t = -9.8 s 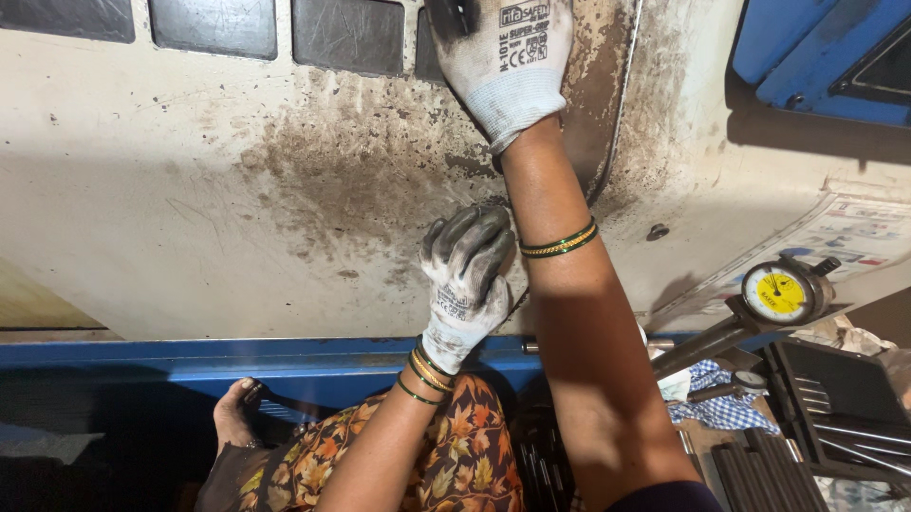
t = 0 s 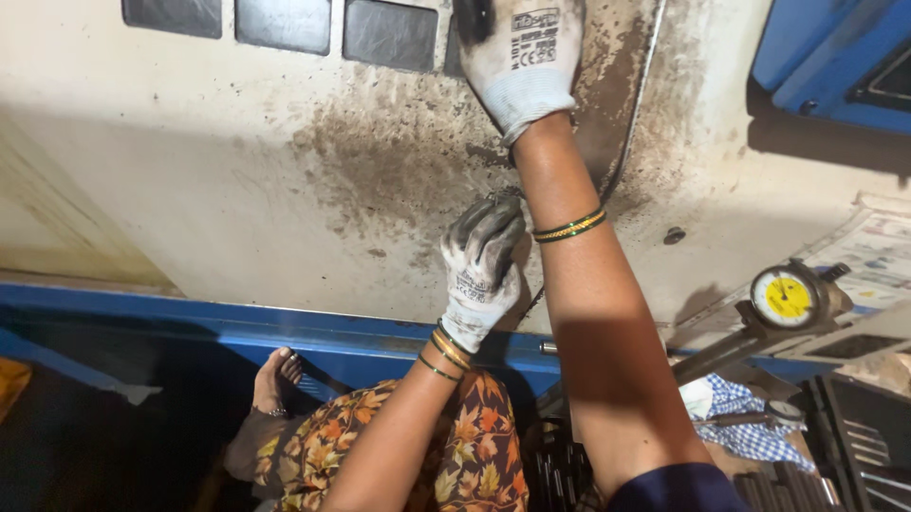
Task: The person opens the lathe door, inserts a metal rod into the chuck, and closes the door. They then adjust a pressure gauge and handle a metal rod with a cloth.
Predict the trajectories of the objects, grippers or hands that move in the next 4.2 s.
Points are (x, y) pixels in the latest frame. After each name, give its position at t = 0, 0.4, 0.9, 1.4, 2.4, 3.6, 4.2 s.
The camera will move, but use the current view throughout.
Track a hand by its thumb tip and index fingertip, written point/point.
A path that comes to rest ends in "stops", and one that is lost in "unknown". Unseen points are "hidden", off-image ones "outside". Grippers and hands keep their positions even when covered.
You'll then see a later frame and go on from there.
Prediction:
left hand: (514, 251)/(520, 220) (511, 267)/(520, 224) (509, 267)/(516, 220) (510, 270)/(517, 225) (509, 271)/(517, 225) (505, 266)/(516, 222) (514, 268)/(525, 226)

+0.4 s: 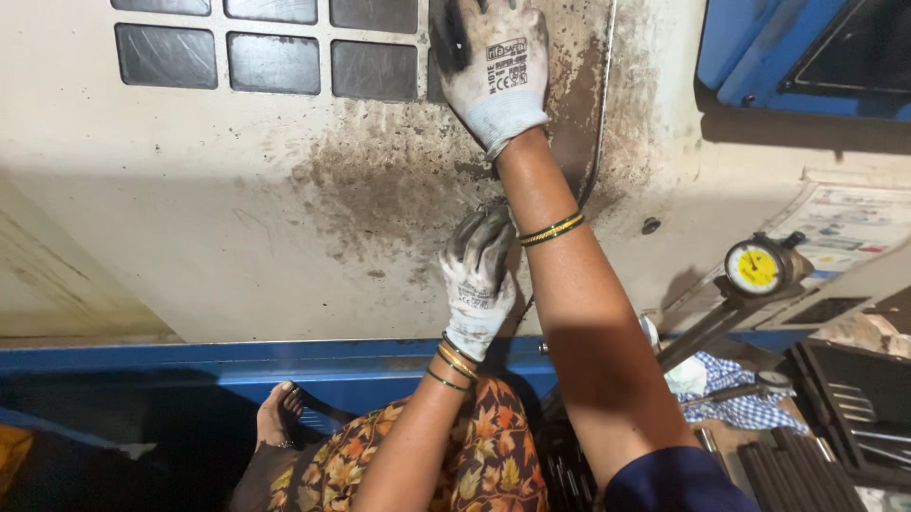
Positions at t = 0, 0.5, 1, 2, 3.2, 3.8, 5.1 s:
right hand: (436, 48)/outside (438, 36)/outside (439, 34)/outside (437, 41)/outside (434, 37)/outside (437, 35)/(457, 2) (432, 33)/outside

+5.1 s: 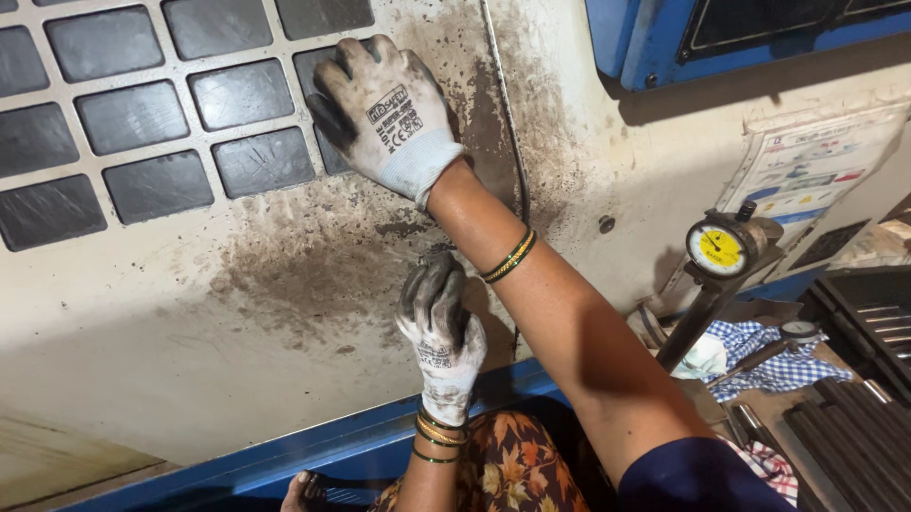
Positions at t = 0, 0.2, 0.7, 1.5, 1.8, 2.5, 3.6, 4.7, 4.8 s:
right hand: (318, 109)/(327, 67) (319, 112)/(326, 70) (317, 109)/(330, 74) (320, 112)/(334, 76) (321, 111)/(337, 71) (320, 110)/(330, 68) (322, 114)/(326, 71) (323, 116)/(327, 87) (322, 114)/(327, 84)

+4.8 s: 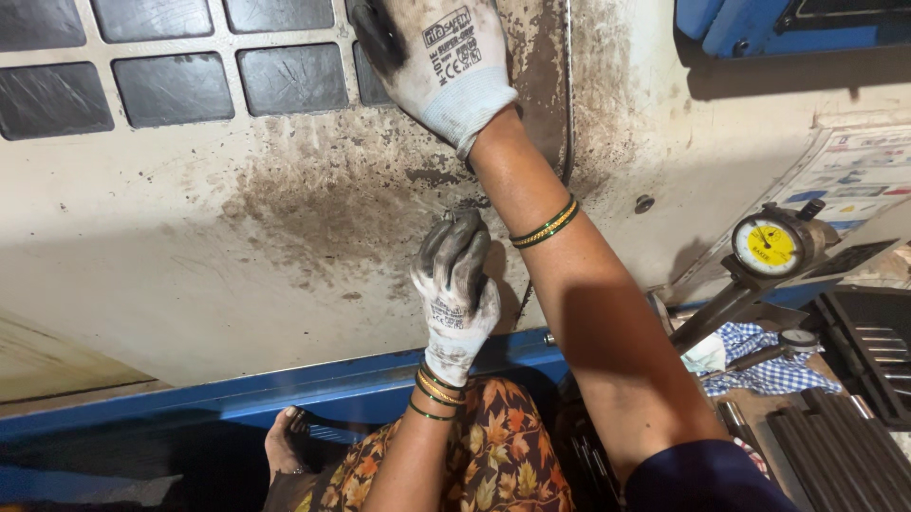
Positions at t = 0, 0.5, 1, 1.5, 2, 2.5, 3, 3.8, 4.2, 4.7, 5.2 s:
cream sliding lathe door with window grid: (279, 183) (279, 183) (279, 183) (279, 183) (279, 183) (279, 183) (279, 183) (279, 183) (249, 184) (127, 214) outside
left hand: (486, 275)/(486, 232) (486, 275)/(486, 231) (485, 275)/(486, 231) (486, 276)/(485, 231) (486, 279)/(484, 232) (484, 279)/(483, 232) (482, 281)/(484, 233) (486, 283)/(484, 236) (464, 286)/(459, 239) (374, 299)/(340, 267) (280, 337)/(236, 314)
right hand: (364, 28)/outside (359, 18)/outside (361, 22)/outside (361, 19)/outside (363, 21)/outside (361, 23)/outside (360, 25)/outside (378, 27)/outside (385, 89)/(382, 22) (330, 228)/(309, 179) (397, 254)/(390, 247)

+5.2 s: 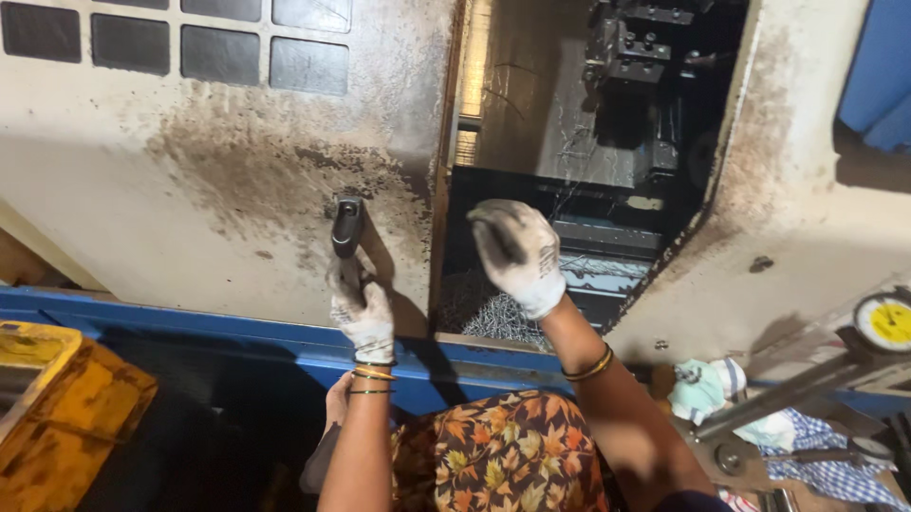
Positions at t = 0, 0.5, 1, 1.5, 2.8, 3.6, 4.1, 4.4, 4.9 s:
cream sliding lathe door with window grid: (196, 148) (133, 139) (104, 140) (106, 141) (114, 142) (384, 325) stops
steel rod with shiny hollow end: hidden (466, 114) (466, 114) (466, 114) (567, 177) (658, 314) (897, 471) outside outside
left hand: (367, 280)/(340, 252) (304, 277)/(280, 256) (282, 277)/(258, 259) (279, 274)/(257, 259) (271, 264)/(255, 261) (543, 357)/(526, 313) (679, 493)/(699, 471) outside outside
right hand: (479, 222)/(475, 214) (493, 167)/(508, 140) (522, 141)/(525, 137) (520, 139)/(523, 130) (595, 167)/(600, 163) (618, 309)/(634, 296) (809, 460)/(834, 439) (823, 504)/(862, 499) (735, 496)/(774, 479)

